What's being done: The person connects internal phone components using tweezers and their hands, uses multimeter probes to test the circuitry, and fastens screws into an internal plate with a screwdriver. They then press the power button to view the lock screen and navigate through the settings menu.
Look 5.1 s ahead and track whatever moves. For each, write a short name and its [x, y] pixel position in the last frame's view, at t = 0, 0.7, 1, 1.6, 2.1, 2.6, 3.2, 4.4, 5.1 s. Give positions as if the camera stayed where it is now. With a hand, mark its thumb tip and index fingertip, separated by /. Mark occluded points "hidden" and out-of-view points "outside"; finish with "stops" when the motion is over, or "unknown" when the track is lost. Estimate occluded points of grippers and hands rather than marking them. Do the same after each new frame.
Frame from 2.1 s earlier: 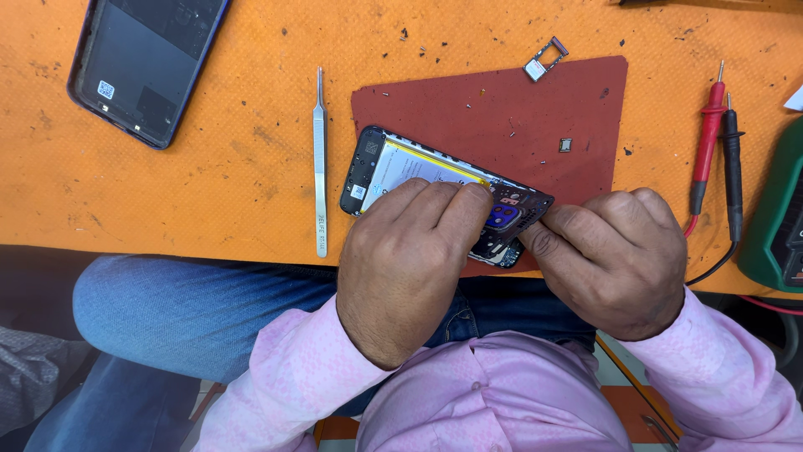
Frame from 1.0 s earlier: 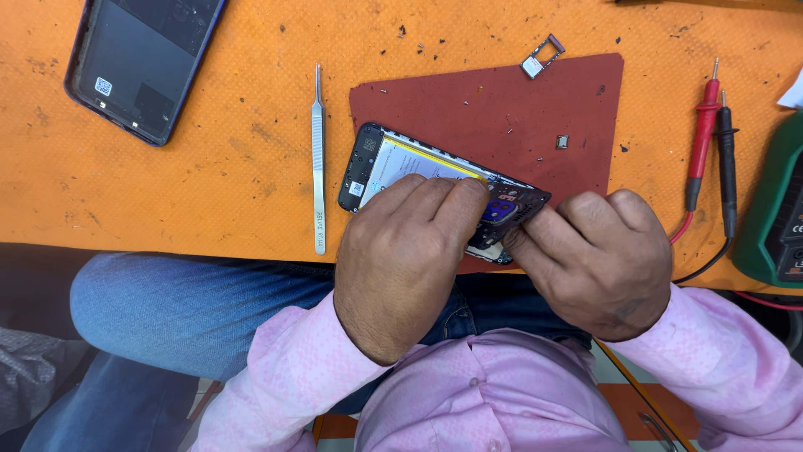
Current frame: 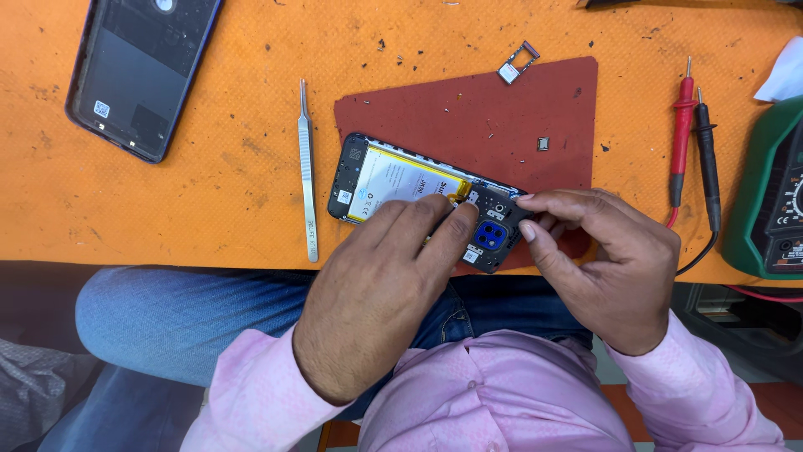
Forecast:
left hand: [444, 270]/[466, 207] [460, 273]/[510, 196] [464, 271]/[508, 199] [474, 258]/[508, 202] [468, 241]/[493, 187] [461, 247]/[486, 191] [460, 245]/[480, 189] [293, 153]/[276, 131] [447, 307]/[469, 277]
right hand: [530, 226]/[532, 198] [538, 239]/[563, 198] [526, 255]/[547, 198] [502, 265]/[541, 206] [505, 266]/[539, 207] [503, 279]/[516, 245] [520, 245]/[518, 204] [520, 259]/[512, 229] [514, 258]/[505, 232]

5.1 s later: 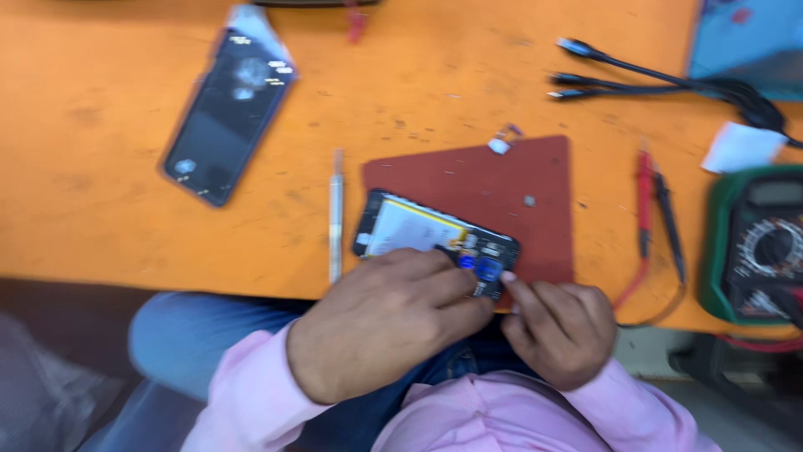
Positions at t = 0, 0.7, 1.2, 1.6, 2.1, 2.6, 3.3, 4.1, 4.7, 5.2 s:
opened smartphone with exposed battery: [435, 241] [426, 247] [435, 240] [438, 250] stops
gray screwdriver with red cap: hidden hidden hidden [151, 54] [239, 170] [397, 166] [345, 167] [493, 199] [464, 237] [471, 244]
left hand: [453, 330]/[473, 307] [248, 135]/[230, 112] [299, 35]/outside [224, 180]/[222, 149] [278, 171]/[187, 131] [436, 173]/[357, 121] [393, 171]/[304, 119] [517, 217]/[480, 149] [503, 260]/[449, 185] [500, 267]/[458, 188]

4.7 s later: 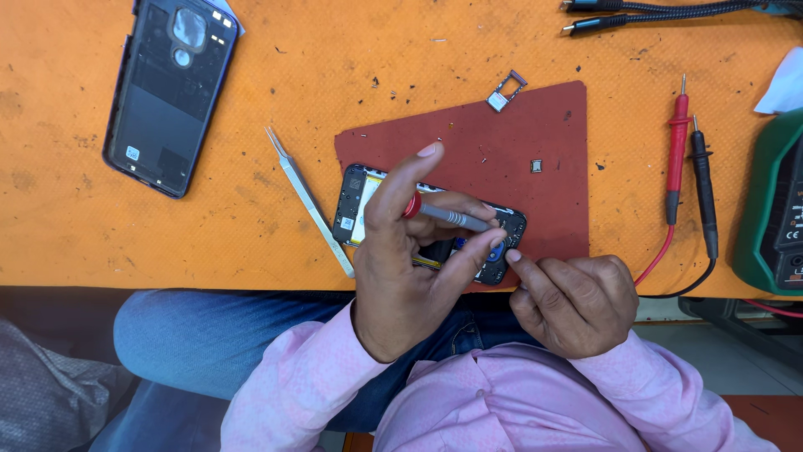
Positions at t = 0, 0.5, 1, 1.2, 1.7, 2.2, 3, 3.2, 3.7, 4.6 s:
gray screwdriver with red cap: [454, 217] [464, 223] [552, 288] [546, 273] [533, 261] [552, 281] [539, 278] [536, 277] [542, 267] hidden
left hand: [501, 238]/[432, 160] [499, 243]/[443, 162] [564, 283]/[634, 313] [547, 302]/[612, 310] [537, 289]/[606, 283] [556, 307]/[627, 312] [520, 279]/[546, 228] [523, 302]/[595, 306] [535, 298]/[614, 291] [511, 263]/[545, 200]
right hand: [522, 278]/[516, 256] [520, 282]/[516, 260] [516, 290]/[517, 275] [515, 285]/[523, 271] [515, 283]/[527, 259] [513, 280]/[521, 259] [517, 279]/[524, 259] [515, 278]/[523, 262] [515, 280]/[519, 258] [501, 285]/[549, 245]

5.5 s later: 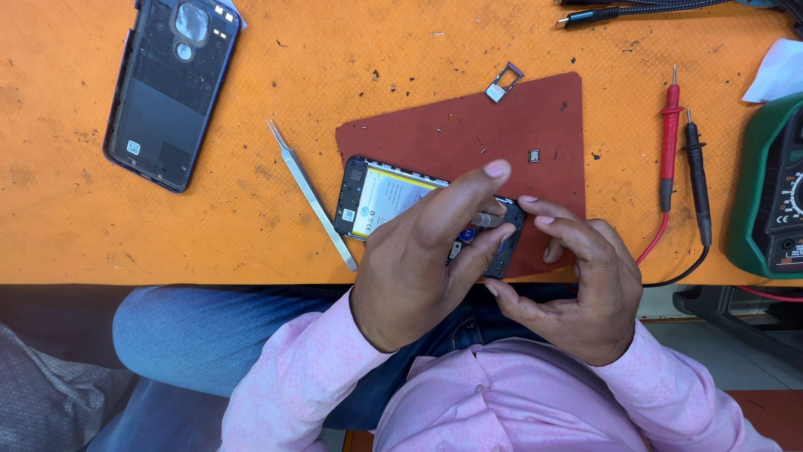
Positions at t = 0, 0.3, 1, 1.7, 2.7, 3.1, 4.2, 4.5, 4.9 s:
black internal plate with blue camera cover: [496, 239] [496, 239] [485, 236] [476, 221] [482, 235] [484, 235] [468, 221] [437, 186] [437, 186]
gray screwdriver with red cap: [483, 220] [392, 261] [451, 298] [411, 264] [443, 287] [462, 283] [384, 246] [355, 203] [355, 202]
left hand: [504, 236]/[478, 177] [449, 277]/[471, 250] [458, 286]/[464, 264] [448, 263]/[447, 253] [464, 276]/[457, 275] [462, 288]/[467, 264] [440, 254]/[432, 228] [415, 211]/[398, 194] [412, 209]/[400, 186]
right hand: [488, 280]/[546, 218] [490, 280]/[545, 212] [504, 297]/[573, 201] [561, 296]/[572, 215] [522, 260]/[549, 194] [506, 284]/[528, 196] [469, 268]/[531, 172] [483, 224]/[495, 178] [481, 223]/[485, 162]

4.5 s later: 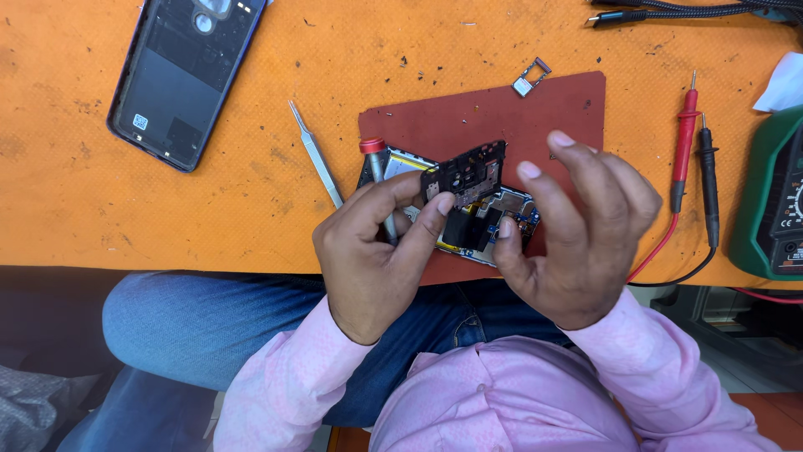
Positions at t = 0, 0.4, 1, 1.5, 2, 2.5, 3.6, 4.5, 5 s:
black internal plate with blue camera cover: [464, 176] [461, 177] [510, 241] [508, 227] [508, 225] [506, 226] [535, 212] stops
gray screwdriver with red cap: [383, 188] [382, 187] [473, 301] [474, 280] [440, 255] [449, 259] [429, 139] [480, 116] [472, 133]
left hand: [443, 199]/[427, 181] [439, 197]/[428, 174] [473, 278]/[496, 261] [477, 284]/[493, 253] [485, 273]/[481, 234] [484, 274]/[477, 247] [455, 143]/[407, 78] [511, 135]/[451, 56] [512, 153]/[444, 70]
right hand: [509, 216]/[527, 169] [508, 214]/[517, 153] [506, 288]/[567, 210] [510, 269]/[555, 212] [500, 273]/[543, 200] [506, 275]/[539, 205] [513, 270]/[536, 231] [513, 267]/[568, 225] [513, 269]/[574, 220]

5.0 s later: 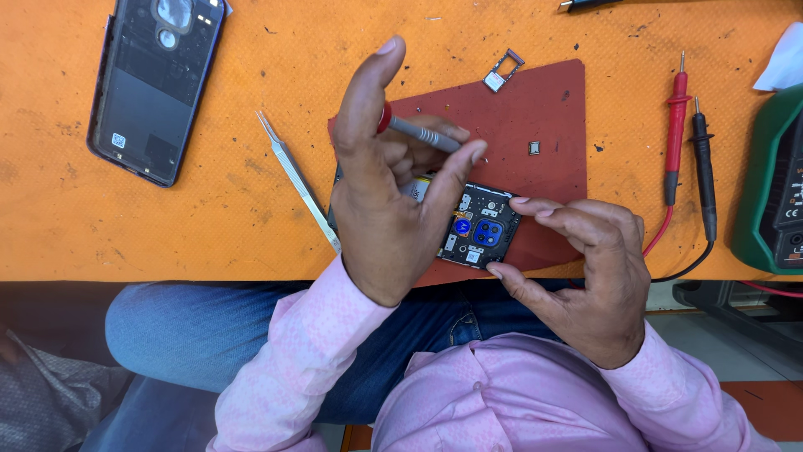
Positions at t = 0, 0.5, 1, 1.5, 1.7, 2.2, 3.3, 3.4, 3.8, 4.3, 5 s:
gray screwdriver with red cap: [427, 136] [489, 220] [501, 230] [514, 241] [520, 245] [548, 258] [561, 276] [556, 274] [547, 263] [265, 101] [264, 90]
left hand: [475, 152]/[385, 76] [513, 227]/[484, 169] [518, 227]/[497, 187] [519, 256]/[552, 209] [530, 255]/[583, 241] [536, 286]/[603, 285] [549, 281]/[633, 309] [551, 273]/[632, 301] [532, 263]/[584, 281] [327, 98]/[192, 75] [319, 86]/[187, 57]
right hand: [494, 267]/[547, 215] [497, 267]/[554, 205] [497, 267]/[556, 205] [501, 265]/[557, 206] [505, 261]/[555, 207] [517, 256]/[555, 203] [529, 269]/[562, 202] [532, 259]/[563, 198] [520, 264]/[569, 186] [489, 267]/[554, 188] [491, 269]/[555, 189]

